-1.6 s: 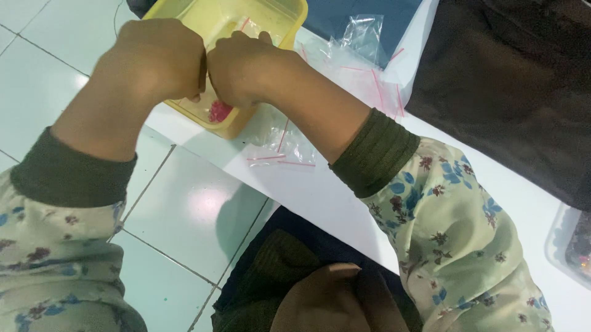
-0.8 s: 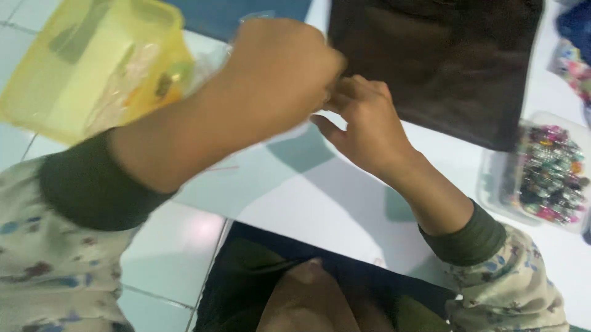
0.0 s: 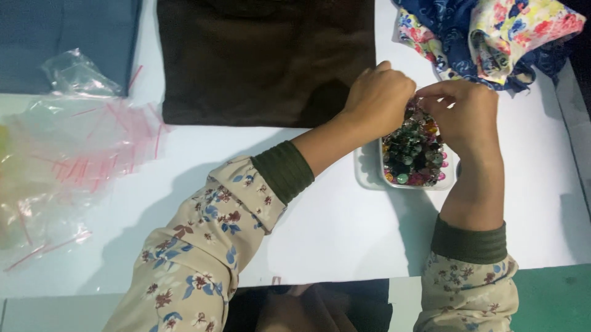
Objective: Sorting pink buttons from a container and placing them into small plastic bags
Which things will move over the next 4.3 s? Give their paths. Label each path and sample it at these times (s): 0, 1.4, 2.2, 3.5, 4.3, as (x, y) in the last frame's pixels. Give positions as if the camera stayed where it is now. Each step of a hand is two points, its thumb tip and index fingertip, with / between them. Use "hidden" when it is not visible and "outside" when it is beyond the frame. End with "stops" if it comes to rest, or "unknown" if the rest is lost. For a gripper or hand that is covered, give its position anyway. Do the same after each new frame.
left hand: (389, 100)/(402, 101) (413, 103)/(415, 102) (281, 145)/(283, 140) (393, 99)/(407, 95) (415, 101)/(425, 90)
right hand: (425, 102)/(419, 96) (428, 98)/(430, 92) (297, 146)/(293, 139) (426, 99)/(421, 94) (428, 100)/(424, 98)

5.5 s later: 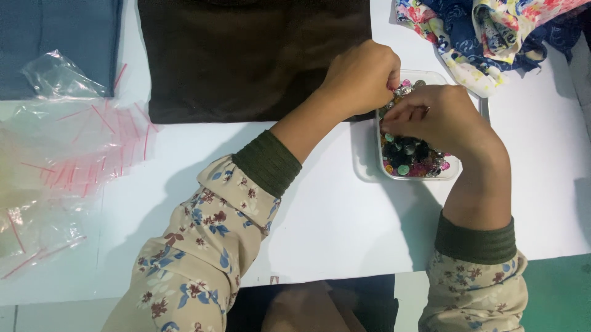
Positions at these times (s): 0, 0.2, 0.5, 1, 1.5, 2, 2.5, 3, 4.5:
pink button: hidden hidden (375, 90) (277, 143) stops
left hand: (379, 88)/(390, 93) (388, 90)/(393, 91) (377, 96)/(379, 88) (273, 150)/(276, 143) (269, 151)/(270, 140) (349, 167)/(351, 165) (391, 138)/(405, 133) (389, 152)/(397, 152) (394, 139)/(398, 143)
right hand: (388, 129)/(386, 123) (391, 133)/(385, 125) (402, 106)/(392, 97) (295, 138)/(289, 136) (290, 139)/(286, 140) (412, 116)/(408, 98) (426, 140)/(413, 119) (432, 151)/(430, 125) (447, 125)/(429, 107)

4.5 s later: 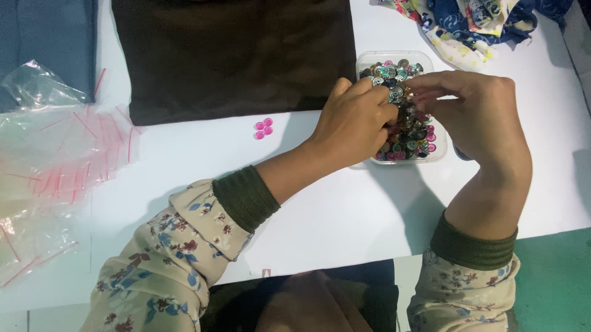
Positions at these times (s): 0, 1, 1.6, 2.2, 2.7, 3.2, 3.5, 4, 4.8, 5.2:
pink button: hidden hidden (336, 127) (251, 147) (255, 145) stops
pink button: hidden hidden (366, 96) (273, 143) (267, 141) stops
left hand: (379, 123)/(383, 127) (385, 129)/(385, 129) (334, 133)/(335, 126) (247, 152)/(247, 147) (252, 152)/(250, 143) (299, 155)/(300, 156) (372, 144)/(372, 135) (383, 119)/(385, 119) (372, 133)/(376, 133) (371, 137)/(377, 134)
right hand: (431, 104)/(411, 87) (428, 118)/(420, 112) (363, 101)/(367, 92) (278, 145)/(276, 141) (271, 143)/(274, 141) (380, 97)/(380, 86) (400, 159)/(404, 105) (415, 122)/(403, 98) (397, 150)/(394, 132) (408, 123)/(396, 109)

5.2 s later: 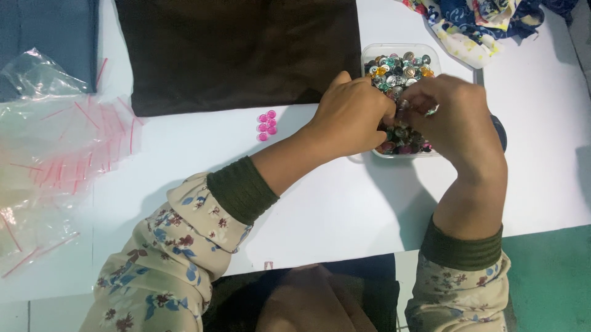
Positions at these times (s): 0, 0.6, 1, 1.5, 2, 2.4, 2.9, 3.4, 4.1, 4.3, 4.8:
pink button: hidden hidden hidden hidden (423, 96) (405, 98) (388, 96) (292, 121) (260, 145) stops
pink button: hidden hidden hidden hidden hidden hidden hidden (350, 101) (275, 142) (272, 142) (261, 145)
left hand: (377, 131)/(382, 128) (379, 129)/(385, 136) (380, 130)/(375, 138) (390, 113)/(406, 110) (402, 111)/(414, 95) (403, 105)/(400, 102) (384, 102)/(386, 97) (293, 127)/(287, 119) (259, 152)/(256, 144) (259, 151)/(254, 144) (225, 139)/(215, 120)
right hand: (414, 117)/(402, 103) (414, 145)/(408, 132) (409, 141)/(401, 121) (426, 121)/(414, 103) (428, 99)/(424, 93) (414, 99)/(414, 97) (400, 112)/(401, 107) (343, 105)/(346, 96) (275, 145)/(280, 137) (276, 142)/(281, 137) (257, 148)/(270, 146)

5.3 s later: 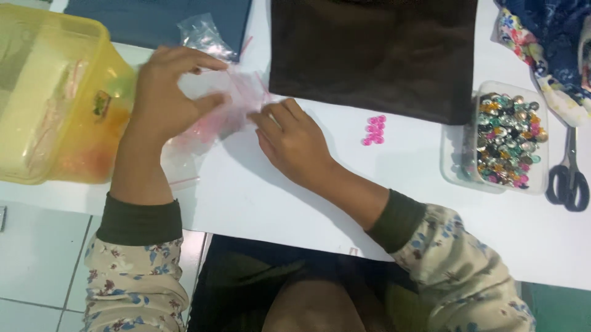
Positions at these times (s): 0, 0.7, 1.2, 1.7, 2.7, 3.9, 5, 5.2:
small clear zip bag: hidden (234, 101) (272, 92) (321, 112) (338, 134) (339, 139) (340, 119) (346, 126)
left hand: (226, 99)/(224, 70) (229, 82)/(231, 77) (248, 83)/(249, 82) (333, 106)/(325, 66) (355, 122)/(335, 122) (362, 147)/(358, 124) (361, 126)/(357, 89) (369, 140)/(365, 100)
right hand: (264, 124)/(253, 116) (235, 83)/(233, 83) (285, 114)/(286, 107) (329, 117)/(335, 109) (360, 117)/(356, 110) (364, 121)/(351, 125) (370, 121)/(370, 117) (369, 115)/(373, 109)

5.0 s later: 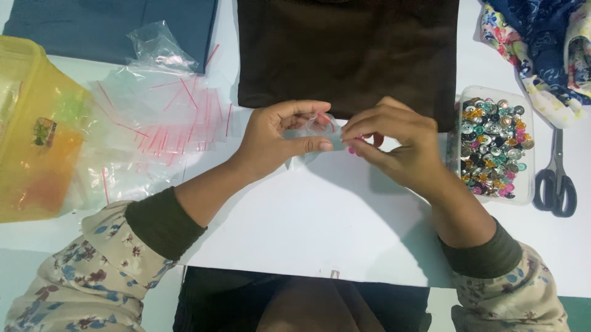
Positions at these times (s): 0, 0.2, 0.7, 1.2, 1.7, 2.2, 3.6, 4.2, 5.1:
left hand: (333, 148)/(328, 107) (343, 164)/(337, 118) (341, 160)/(336, 119) (339, 159)/(337, 117) (341, 160)/(338, 120) (341, 162)/(338, 119) (341, 166)/(338, 123) stops
right hand: (343, 142)/(342, 139) (339, 139)/(343, 133) (349, 141)/(350, 130) (350, 141)/(348, 126) (350, 130)/(358, 111) (364, 160)/(360, 154) (365, 147)/(362, 141) (345, 138)/(353, 124) (350, 136)/(347, 129)

